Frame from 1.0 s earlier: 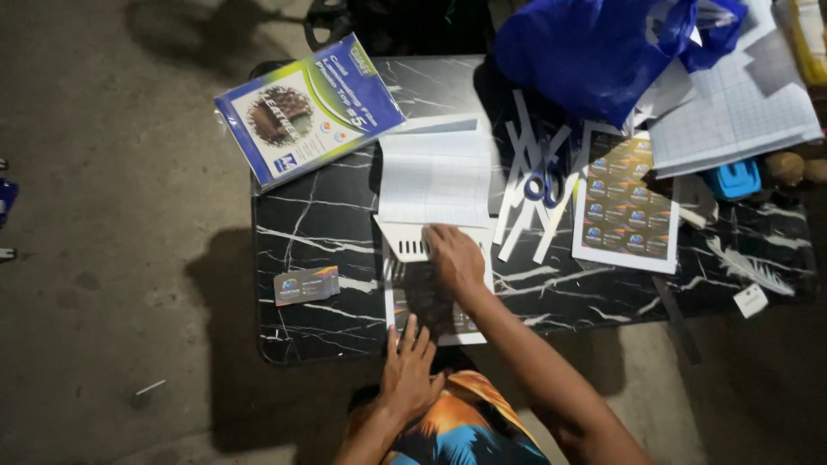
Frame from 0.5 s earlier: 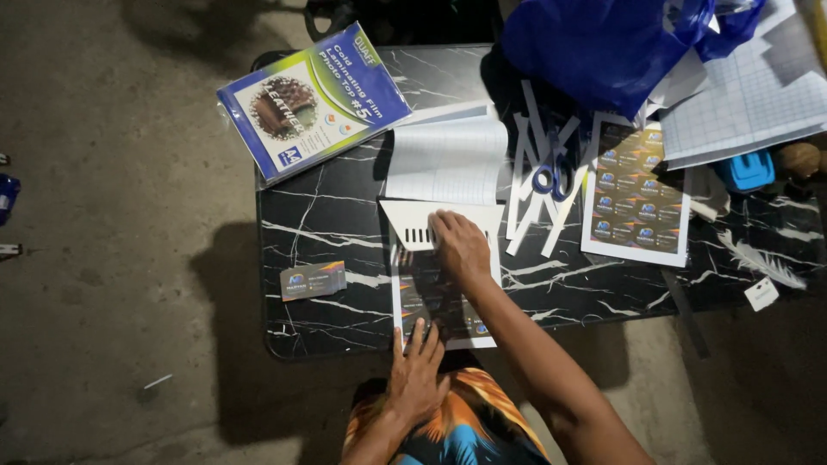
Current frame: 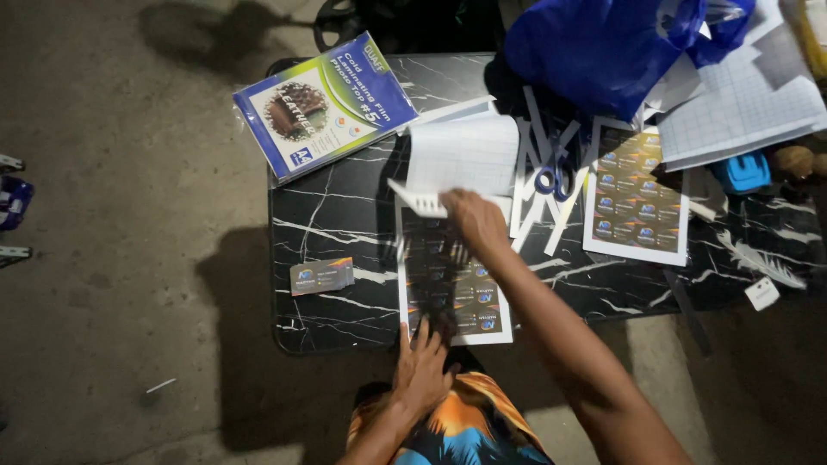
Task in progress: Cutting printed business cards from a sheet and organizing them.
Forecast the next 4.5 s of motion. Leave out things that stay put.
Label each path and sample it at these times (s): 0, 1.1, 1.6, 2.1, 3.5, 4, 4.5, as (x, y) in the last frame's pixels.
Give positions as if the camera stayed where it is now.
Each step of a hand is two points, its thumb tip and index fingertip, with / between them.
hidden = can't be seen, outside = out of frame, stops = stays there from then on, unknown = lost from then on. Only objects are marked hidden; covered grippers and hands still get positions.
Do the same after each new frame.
white slotted plastic scraper: (446, 207) (439, 201) (537, 250) (580, 273) (560, 294) stops
printed business card sheet: (454, 275) (454, 275) (463, 259) (489, 239) hidden hidden hidden
white film backing paper: (463, 155) (463, 155) (463, 155) (463, 155) outside (815, 35) (762, 60)
left hand: (454, 370)/(443, 339) (443, 368)/(440, 335) (441, 341)/(442, 336) (430, 267)/(432, 254) unknown
right hand: (455, 208)/(444, 203) (444, 203)/(442, 194) (554, 267)/(530, 241) (570, 293)/(568, 262) outside (807, 104)/outside (762, 125)/(792, 83)

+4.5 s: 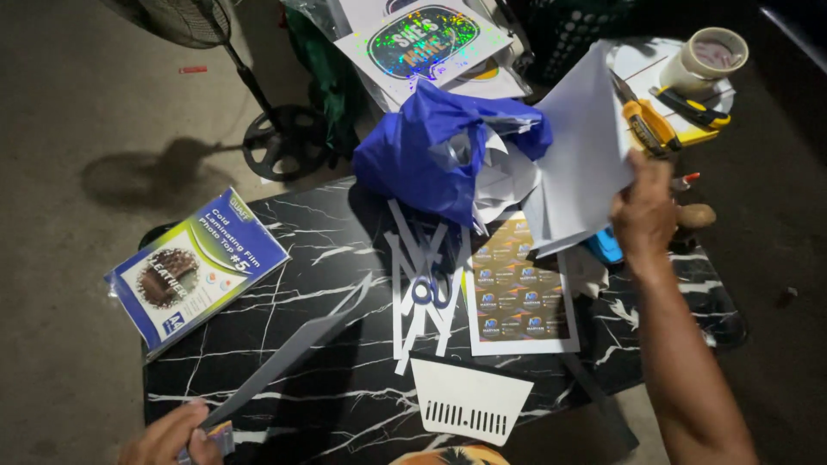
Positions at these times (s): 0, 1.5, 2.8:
white slotted plastic scraper: (470, 399) (506, 385) (340, 279)
printed business card sheet: hidden (337, 389) (340, 365)
white film backing paper: (581, 149) (624, 139) (624, 139)
right hand: (623, 195)/(636, 153) (510, 424)/(499, 374) (351, 296)/(340, 284)

